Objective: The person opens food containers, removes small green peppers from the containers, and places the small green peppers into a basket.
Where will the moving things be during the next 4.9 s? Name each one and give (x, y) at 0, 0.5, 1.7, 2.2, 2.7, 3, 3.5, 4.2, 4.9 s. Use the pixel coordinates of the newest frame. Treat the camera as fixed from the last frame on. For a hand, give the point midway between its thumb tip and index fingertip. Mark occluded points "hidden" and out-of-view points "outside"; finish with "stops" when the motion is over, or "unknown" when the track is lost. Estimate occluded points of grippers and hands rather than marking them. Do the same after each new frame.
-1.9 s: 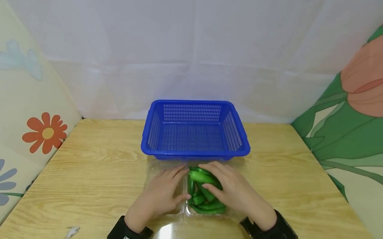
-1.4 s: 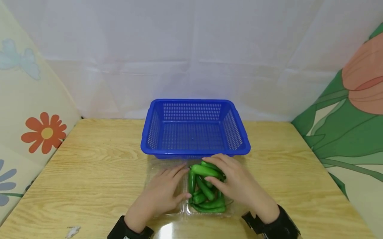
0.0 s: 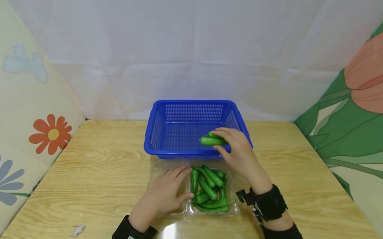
pair of small green peppers: (214, 140) (220, 138) (206, 147) stops
right hand: (222, 141) (227, 138) (229, 139) (223, 148) (218, 170) (219, 176) (218, 176) (217, 178) (219, 180)

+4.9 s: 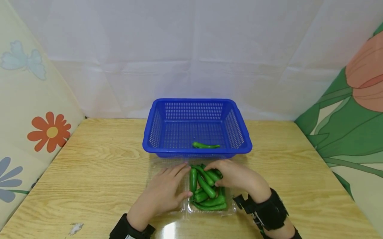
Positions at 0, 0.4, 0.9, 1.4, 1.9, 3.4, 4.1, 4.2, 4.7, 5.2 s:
small green pepper: (212, 175) (212, 173) (210, 173) (212, 173) (212, 171) (211, 151) (222, 144) (224, 143) stops
right hand: (218, 179) (219, 174) (219, 171) (223, 177) (224, 174) (220, 154) (229, 145) (230, 145) (233, 145) (235, 145)

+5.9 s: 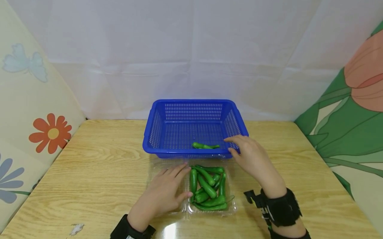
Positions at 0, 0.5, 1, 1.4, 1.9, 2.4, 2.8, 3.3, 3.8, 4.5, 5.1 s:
right hand: (235, 146) (229, 155) (223, 167) (219, 173) (217, 174) (218, 174) (221, 172) (224, 173) (224, 176) (224, 177) (224, 169)

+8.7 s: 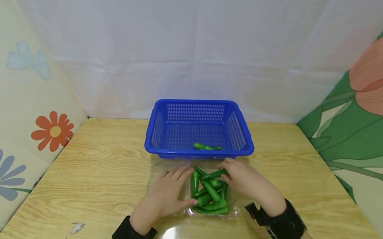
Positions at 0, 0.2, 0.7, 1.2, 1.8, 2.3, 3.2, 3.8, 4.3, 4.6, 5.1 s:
small dark green pepper: (215, 175) (217, 173) (221, 172) (224, 164) (227, 149) (228, 146) (230, 147) (233, 147) (239, 146) stops
right hand: (227, 174) (230, 174) (230, 172) (232, 164) (236, 150) (240, 147) (239, 147) (239, 146) (238, 147) (231, 154) (221, 168)

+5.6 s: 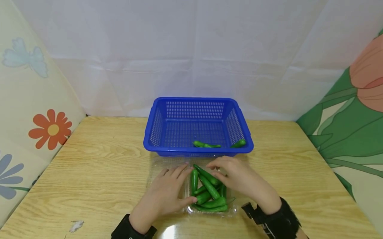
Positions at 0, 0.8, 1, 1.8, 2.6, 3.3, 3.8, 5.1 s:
small green pepper: (208, 175) (208, 175) (207, 176) (206, 174) (207, 172) (208, 174) (208, 175) (209, 166)
right hand: (217, 172) (216, 179) (216, 179) (216, 179) (221, 173) (220, 172) (219, 174) (223, 166)

